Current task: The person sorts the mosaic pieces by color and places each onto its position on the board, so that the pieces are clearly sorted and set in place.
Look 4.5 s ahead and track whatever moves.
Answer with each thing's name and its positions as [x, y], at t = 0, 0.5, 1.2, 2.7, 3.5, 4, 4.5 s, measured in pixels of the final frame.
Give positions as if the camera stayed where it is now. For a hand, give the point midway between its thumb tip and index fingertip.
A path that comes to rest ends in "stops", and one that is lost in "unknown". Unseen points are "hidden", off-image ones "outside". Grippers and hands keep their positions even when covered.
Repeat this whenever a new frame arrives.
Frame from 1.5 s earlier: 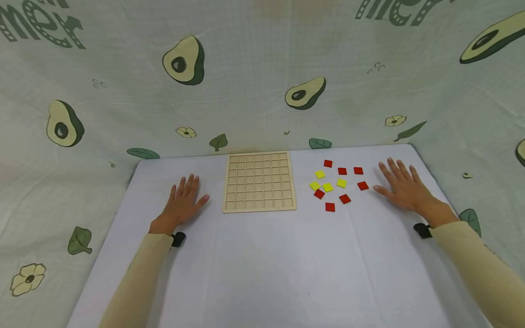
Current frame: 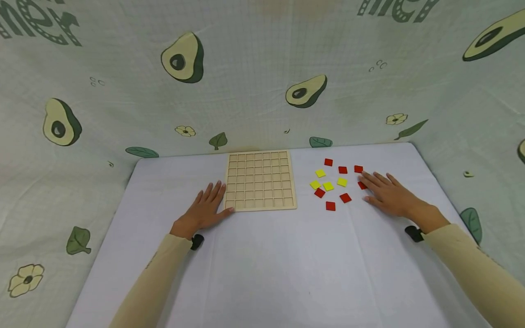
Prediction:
red square mosaic tile: [362, 185] [362, 187] [365, 190] [366, 191] [343, 180] [318, 178] [300, 178]
right hand: [367, 191] [367, 192] [369, 193] [372, 194] [351, 184] [324, 181] [305, 182]

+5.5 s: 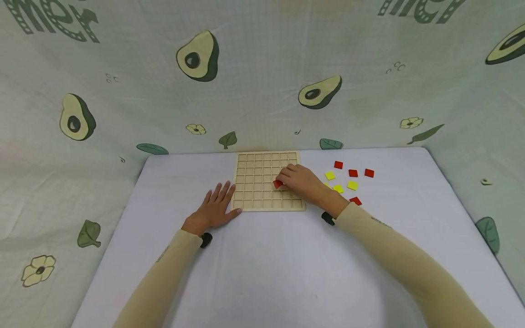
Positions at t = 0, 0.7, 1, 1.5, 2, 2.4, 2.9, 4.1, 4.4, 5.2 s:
red square mosaic tile: [278, 184] [261, 181] [255, 179] [244, 178] stops
right hand: [280, 186] [264, 182] [256, 180] [245, 177] [241, 177] [240, 177] [240, 178] [297, 184] [314, 193] [357, 205]

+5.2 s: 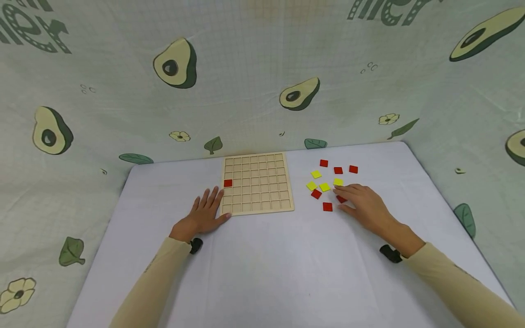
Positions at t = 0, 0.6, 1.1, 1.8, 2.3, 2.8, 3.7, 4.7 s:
red square mosaic tile: [341, 199] [341, 199] [342, 200] [344, 205] [339, 200] [320, 192] [290, 185] [263, 181]
right hand: [342, 202] [346, 203] [345, 205] [347, 208] [342, 204] [323, 196] [290, 187] [262, 184]

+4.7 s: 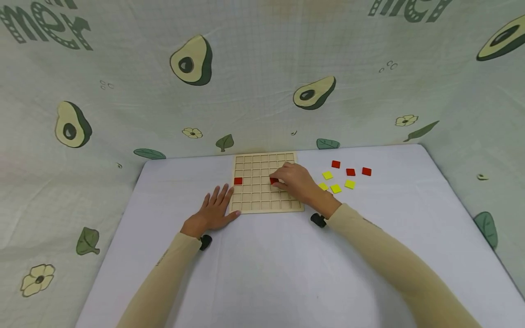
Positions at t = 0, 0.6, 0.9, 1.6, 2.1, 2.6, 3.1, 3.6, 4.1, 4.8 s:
red square mosaic tile: [274, 180] [260, 177] [253, 177] [247, 178] stops
right hand: [273, 183] [259, 179] [251, 179] [246, 181] [245, 182] [246, 182] [269, 181] [309, 192] [339, 206] [346, 213]

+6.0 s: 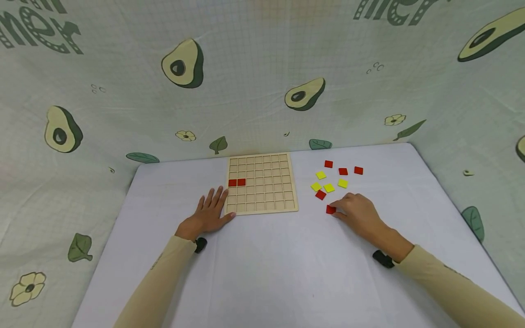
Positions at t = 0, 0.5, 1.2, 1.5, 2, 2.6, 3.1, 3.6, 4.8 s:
red square mosaic tile: [331, 210] [330, 210] [329, 211] [327, 208] [313, 199] [294, 191] [284, 187] [272, 181] [253, 179]
right hand: [337, 214] [336, 215] [335, 215] [332, 212] [317, 202] [298, 194] [286, 189] [274, 183] [252, 181]

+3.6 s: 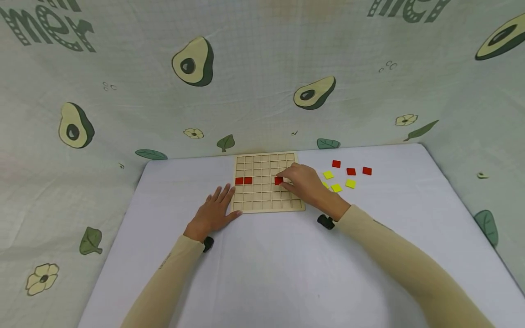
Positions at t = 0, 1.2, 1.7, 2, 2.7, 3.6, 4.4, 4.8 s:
red square mosaic tile: [279, 180] [260, 177] stops
right hand: [281, 182] [259, 179] [258, 179] [258, 180] [258, 181] [277, 178] [336, 178] [353, 180]

